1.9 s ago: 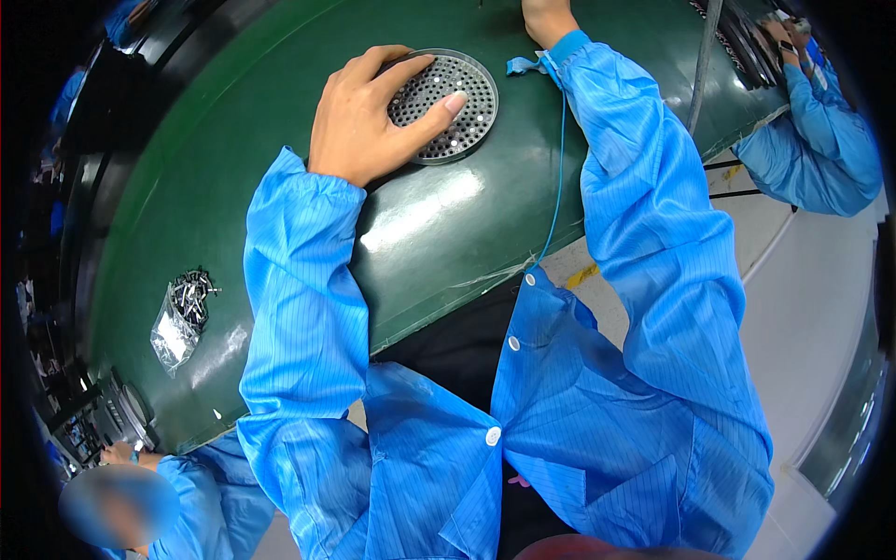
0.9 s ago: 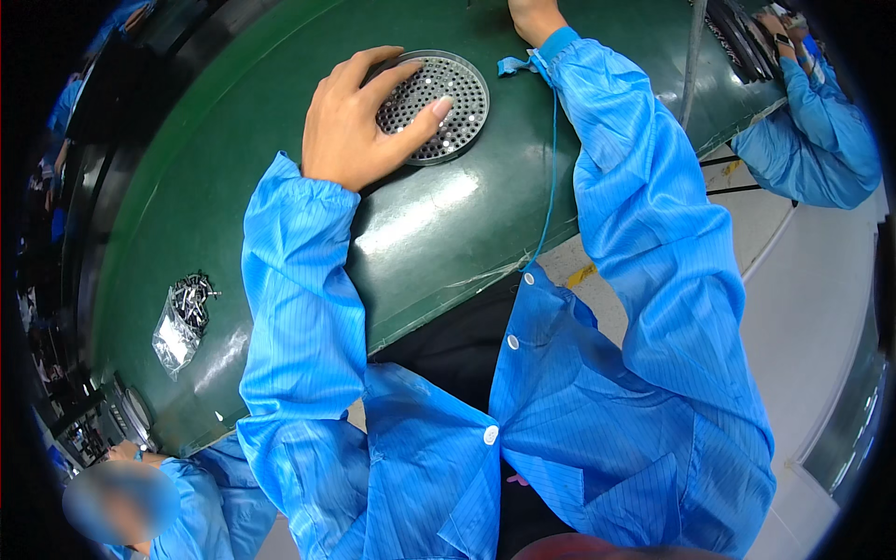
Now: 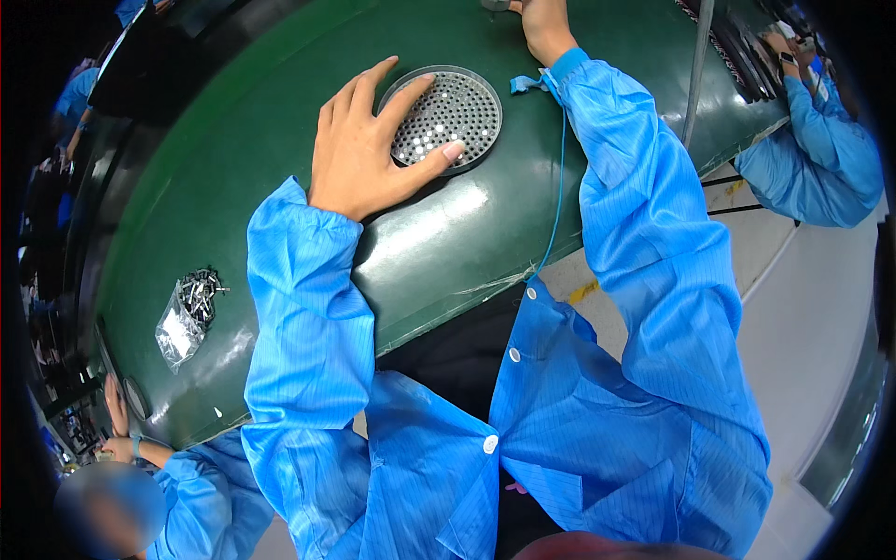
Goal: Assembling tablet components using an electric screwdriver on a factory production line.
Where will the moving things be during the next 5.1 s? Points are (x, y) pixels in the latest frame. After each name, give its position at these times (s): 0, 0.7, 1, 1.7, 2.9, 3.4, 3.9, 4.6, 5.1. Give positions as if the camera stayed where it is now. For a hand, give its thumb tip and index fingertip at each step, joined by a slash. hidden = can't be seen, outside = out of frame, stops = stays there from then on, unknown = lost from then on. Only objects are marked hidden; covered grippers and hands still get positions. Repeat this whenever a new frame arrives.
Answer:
white electric screwdriver: (496, 4) outside outside outside outside outside outside outside (334, 44)
black tablet frame with silver panel: hidden hidden hidden outside outside outside (264, 230) (356, 269) (356, 269)
left hand: (441, 146)/(427, 79) (359, 168)/(333, 133) (345, 160)/(319, 204) (356, 159)/(330, 200) outside outside (262, 261)/(222, 230) (215, 267)/(205, 256) (198, 244)/(195, 239)
right hand: outside outside outside outside outside outside outside (219, 39)/(219, 32) (224, 41)/(219, 32)

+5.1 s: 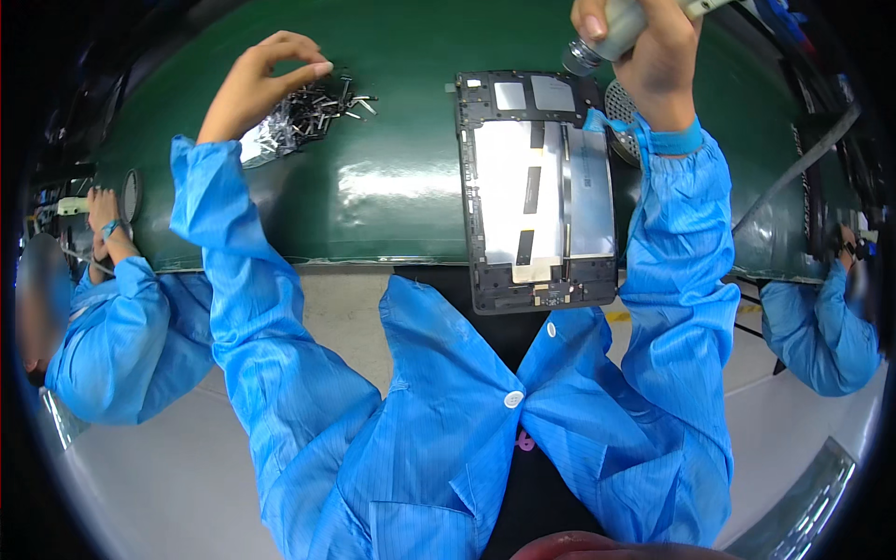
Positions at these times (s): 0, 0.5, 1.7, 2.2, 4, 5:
white electric screwdriver: (626, 25) (532, 27) (477, 75) (485, 74) (686, 91) (685, 82)
small metal bracket: (333, 66) (482, 74) hidden hidden hidden hidden
left hand: (321, 74)/(317, 68) (463, 77)/(462, 75) (470, 80)/(469, 80) (470, 77)/(468, 81) (535, 4)/outside (515, 65)/(487, 70)
right hand: outside outside outside outside (670, 35)/(664, 40) (679, 38)/(657, 41)

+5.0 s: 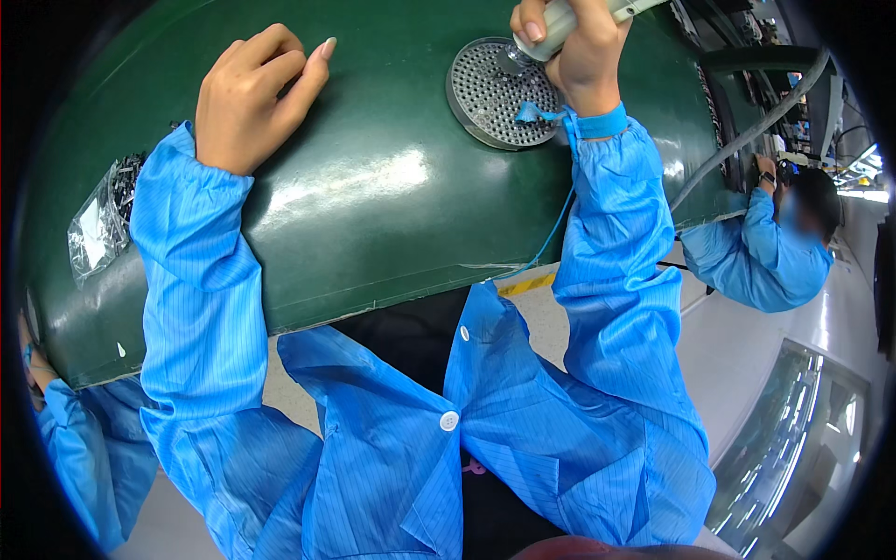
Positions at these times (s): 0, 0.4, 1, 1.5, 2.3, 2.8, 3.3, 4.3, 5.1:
white electric screwdriver: (560, 24) (559, 23) outside outside outside outside outside outside outside
left hand: (329, 55)/(298, 71) (334, 54)/(302, 72) (456, 158)/(485, 112) (441, 155)/(473, 118) (443, 153)/(474, 115) (422, 110)/(436, 93) (399, 110)/(389, 101) (411, 93)/(411, 86) (417, 104)/(417, 94)

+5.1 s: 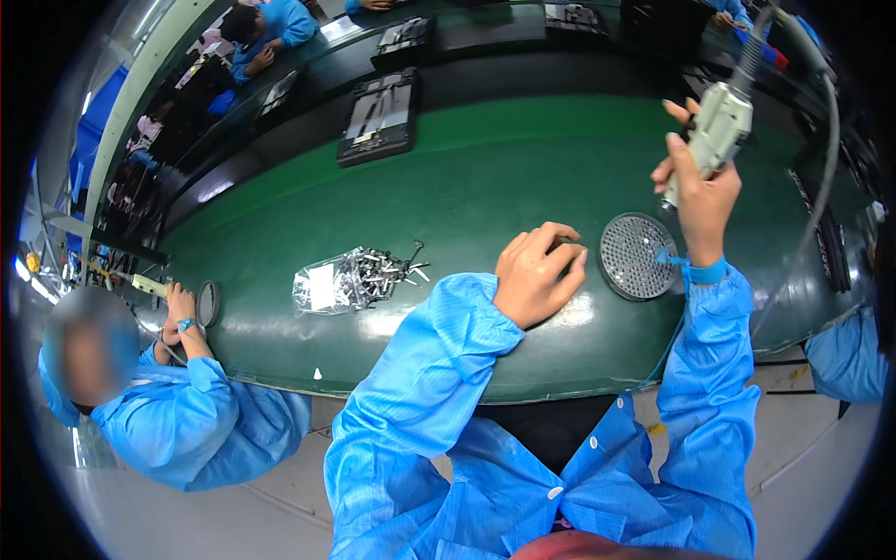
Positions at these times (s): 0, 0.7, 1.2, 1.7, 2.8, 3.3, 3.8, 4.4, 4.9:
white electric screwdriver: (711, 137) (659, 170) (665, 113) (695, 142) (704, 191) (695, 186) (721, 140) (630, 144) (529, 196)
black tablet frame with silver panel: (769, 113) (769, 113) (769, 113) (769, 113) (561, 221) (556, 308) (570, 314) (570, 322) (570, 322)
small metal bracket: hidden hidden hidden hidden hidden hidden hidden (426, 235) (496, 196)
left hand: (580, 259)/(580, 252) (573, 261)/(575, 250) (565, 253)/(566, 248) (672, 105)/(641, 106) (454, 208)/(425, 182) (498, 315)/(466, 270) (513, 323)/(497, 292) (419, 237)/(416, 229) (476, 202)/(480, 190)
right hand: (674, 135)/(688, 102) (635, 136)/(632, 109) (634, 134)/(622, 99) (683, 155)/(689, 144) (702, 134)/(698, 105) (692, 137)/(686, 104) (691, 138)/(687, 116) (578, 140)/(571, 119) (491, 138)/(485, 121)

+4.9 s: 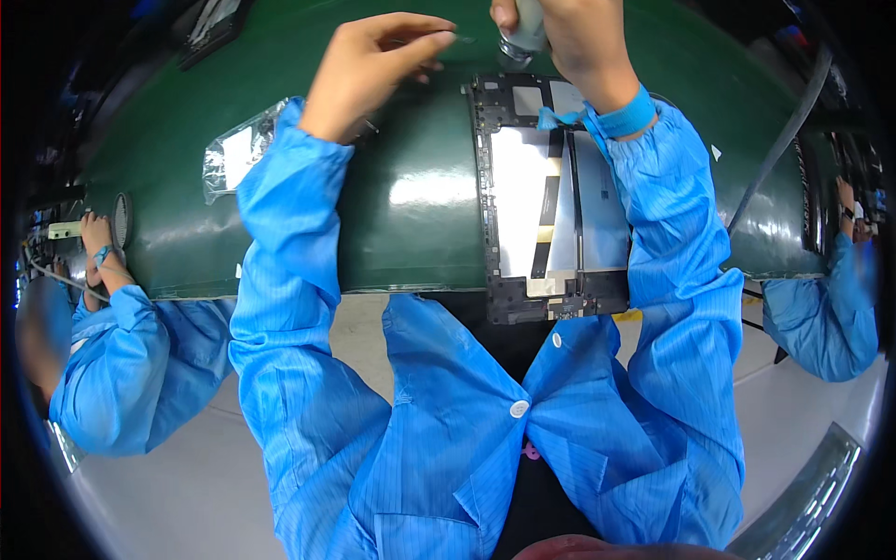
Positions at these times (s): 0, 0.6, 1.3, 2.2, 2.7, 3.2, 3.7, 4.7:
white electric screwdriver: (524, 31) hidden hidden (539, 4) (535, 6) (534, 10) (537, 8) (491, 55)
small metal bracket: (463, 38) (498, 70) hidden hidden hidden hidden hidden hidden
left hand: (437, 41)/(441, 30) (470, 73)/(472, 63) (469, 68)/(473, 70) (497, 71)/(483, 52) (480, 69)/(483, 51) (474, 66)/(476, 52) (476, 75)/(471, 49) (458, 68)/(460, 65)

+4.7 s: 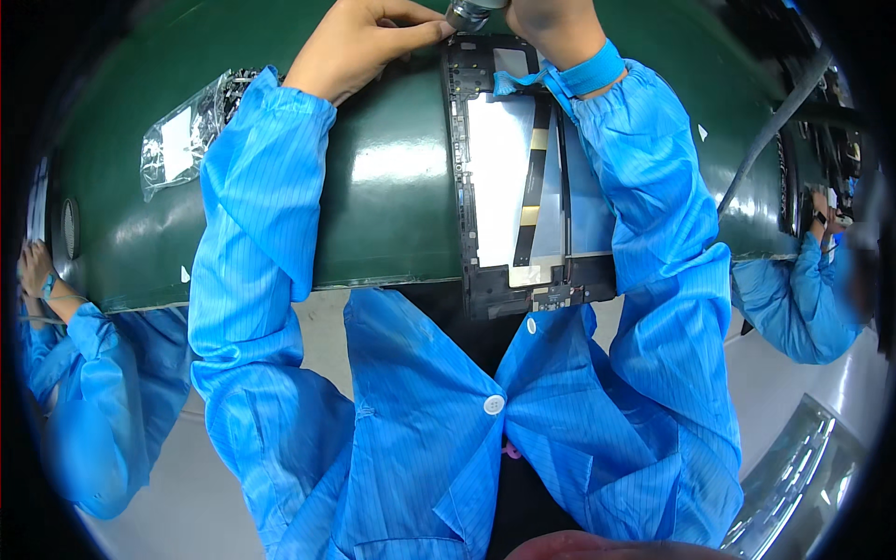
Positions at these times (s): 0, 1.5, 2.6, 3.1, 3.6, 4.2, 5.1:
white electric screwdriver: (473, 13) outside outside (791, 78) (714, 75) (683, 77) (679, 78)
black tablet frame with silver panel: (529, 179) (529, 179) (532, 176) outside outside outside outside
left hand: (426, 30)/(428, 28) (439, 42)/(433, 38) (522, 296)/(510, 219) outside outside (499, 40)/(499, 33) (498, 43)/(498, 34)
right hand: outside outside outside (767, 43)/(762, 19) (723, 18)/(706, 9) (710, 19)/(681, 14) (705, 19)/(678, 19)

